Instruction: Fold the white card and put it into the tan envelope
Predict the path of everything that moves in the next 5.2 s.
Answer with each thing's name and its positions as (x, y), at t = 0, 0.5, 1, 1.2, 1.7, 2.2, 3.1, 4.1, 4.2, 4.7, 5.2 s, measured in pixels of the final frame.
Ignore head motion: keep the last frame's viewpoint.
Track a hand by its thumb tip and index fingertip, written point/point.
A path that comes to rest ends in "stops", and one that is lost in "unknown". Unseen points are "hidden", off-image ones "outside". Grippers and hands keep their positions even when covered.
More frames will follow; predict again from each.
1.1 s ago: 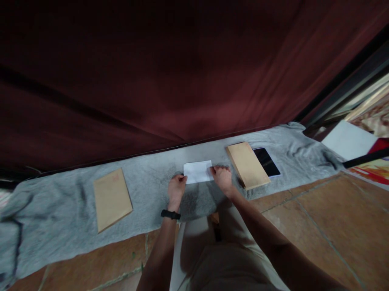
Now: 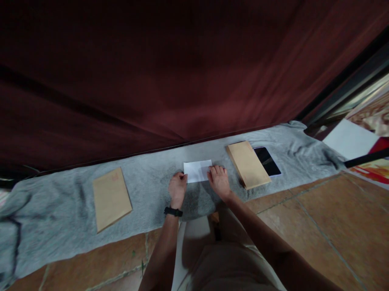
left hand: (185, 175)/(185, 177) (185, 176)/(186, 178) (186, 176)/(184, 175) (186, 175)/(186, 173) (201, 186)/(193, 174) (199, 188)/(188, 177) (199, 189)/(199, 177) (200, 189)/(198, 176) (200, 188)/(196, 177) (187, 171)/(185, 163) (186, 169)/(187, 167)
right hand: (209, 173)/(209, 169) (197, 192)/(194, 180) (197, 192)/(195, 180) (197, 192)/(195, 180) (200, 189)/(196, 179) (206, 188)/(207, 175) (201, 187)/(198, 176) (206, 186)/(203, 177) (207, 186)/(205, 176) stops

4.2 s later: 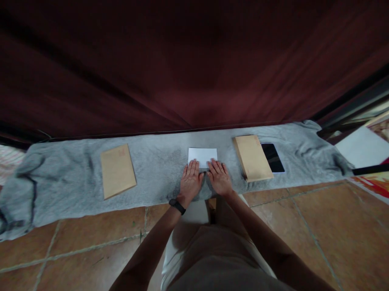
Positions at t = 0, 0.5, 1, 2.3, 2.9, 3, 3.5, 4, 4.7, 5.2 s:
white folded paper card: (202, 158) (203, 158) (202, 158) (198, 168) (198, 167) (198, 167) (197, 170) (198, 167) (197, 168) (193, 164)
left hand: (201, 174)/(199, 163) (191, 156)/(189, 148) (190, 154)/(191, 153) (186, 168)/(182, 162) (193, 178)/(194, 165) (193, 178)/(193, 165) (189, 176)/(186, 164) (197, 180)/(198, 169) (204, 179)/(202, 166) (189, 167)/(188, 165)
right hand: (209, 173)/(208, 163) (210, 172)/(210, 162) (210, 173)/(210, 162) (202, 176)/(200, 167) (195, 175)/(194, 165) (196, 175)/(195, 165) (206, 173)/(207, 162) (213, 168)/(213, 164) (208, 166)/(206, 167) (212, 165)/(214, 158)

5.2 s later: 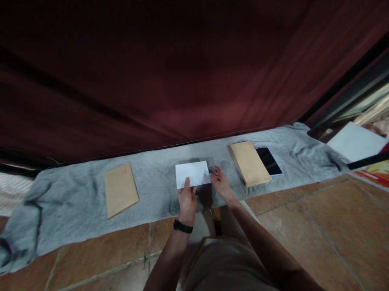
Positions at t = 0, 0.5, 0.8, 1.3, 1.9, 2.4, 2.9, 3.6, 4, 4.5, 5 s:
white folded paper card: (193, 175) (197, 179) (196, 180) (197, 179) (198, 179) (198, 181) (197, 180) (198, 180) (196, 179) (200, 180) (200, 180)
left hand: (189, 178)/(188, 176) (189, 189)/(184, 181) (188, 191)/(185, 185) (205, 185)/(201, 174) (197, 187)/(193, 176) (194, 189)/(189, 177) (194, 189)/(190, 178) (194, 189)/(190, 178) (206, 187)/(206, 176) (199, 184)/(195, 173) (199, 185)/(194, 173)
right hand: (211, 174)/(212, 167) (213, 179)/(211, 171) (204, 183)/(201, 174) (203, 188)/(199, 176) (206, 185)/(206, 174) (213, 183)/(211, 174) (202, 186)/(198, 178) (210, 184)/(207, 175) (210, 185)/(207, 175) (210, 184)/(207, 175) (210, 180)/(206, 171)

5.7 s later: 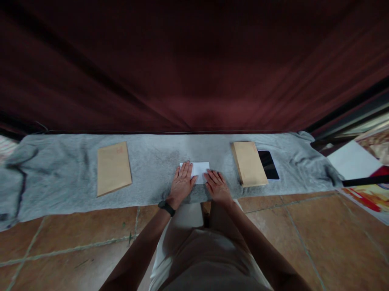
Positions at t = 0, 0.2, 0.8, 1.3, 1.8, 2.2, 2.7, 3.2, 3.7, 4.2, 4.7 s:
white folded paper card: (196, 172) (196, 172) (195, 172) (194, 173) (194, 173) (194, 172) (194, 172) (194, 173) (194, 173) (195, 173) (203, 166)
left hand: (195, 177)/(192, 165) (195, 177)/(192, 165) (203, 192)/(204, 180) (200, 198)/(201, 184) (191, 198)/(189, 184) (194, 196)/(191, 182) (202, 196)/(201, 183) (200, 197)/(198, 183) (200, 199)/(198, 183) (200, 197)/(199, 183) (199, 191)/(200, 178)
right hand: (207, 184)/(204, 175) (208, 187)/(205, 178) (210, 191)/(205, 182) (210, 193)/(205, 183) (211, 193)/(207, 182) (211, 191)/(207, 180) (208, 186)/(205, 177) (208, 173)/(206, 165) (207, 166)/(207, 163) (207, 167)/(207, 168) (214, 172)/(216, 173)

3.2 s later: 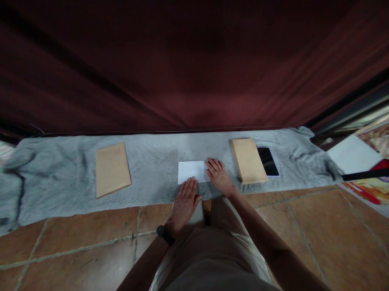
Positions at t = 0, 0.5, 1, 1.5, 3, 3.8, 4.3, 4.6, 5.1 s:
white folded paper card: (193, 171) (194, 172) (195, 172) (202, 165) (202, 169) (203, 168) (199, 167) (198, 172) (200, 168)
left hand: (200, 196)/(197, 181) (200, 197)/(198, 182) (199, 196)/(198, 182) (199, 189)/(199, 177) (201, 196)/(196, 181) (197, 178)/(197, 173) (195, 184)/(198, 183) (189, 190)/(194, 187) (190, 189)/(195, 183)
right hand: (207, 172)/(205, 163) (206, 165)/(206, 161) (206, 165)/(206, 166) (214, 170)/(215, 171) (207, 197)/(205, 183) (211, 194)/(210, 182) (218, 185)/(218, 173) (210, 188)/(207, 176) (197, 190)/(194, 180)

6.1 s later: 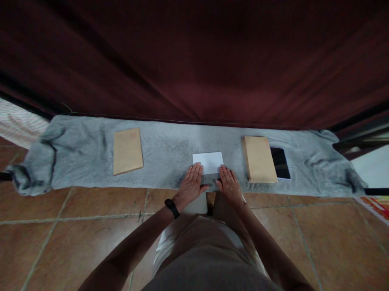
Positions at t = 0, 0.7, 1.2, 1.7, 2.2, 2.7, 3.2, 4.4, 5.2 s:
left hand: (208, 186)/(203, 168) (203, 179)/(203, 165) (202, 171)/(199, 158) (200, 170)/(197, 158) (200, 170)/(197, 158) (199, 170)/(196, 157) (195, 169)/(195, 158) (208, 186)/(210, 172) (199, 185)/(198, 170)
right hand: (217, 182)/(219, 168) (205, 171)/(203, 162) (209, 168)/(210, 158) (215, 165)/(217, 155) (205, 165)/(205, 156) (215, 165)/(217, 155) (220, 166)/(221, 156) (216, 174)/(214, 164) (212, 173)/(210, 163)

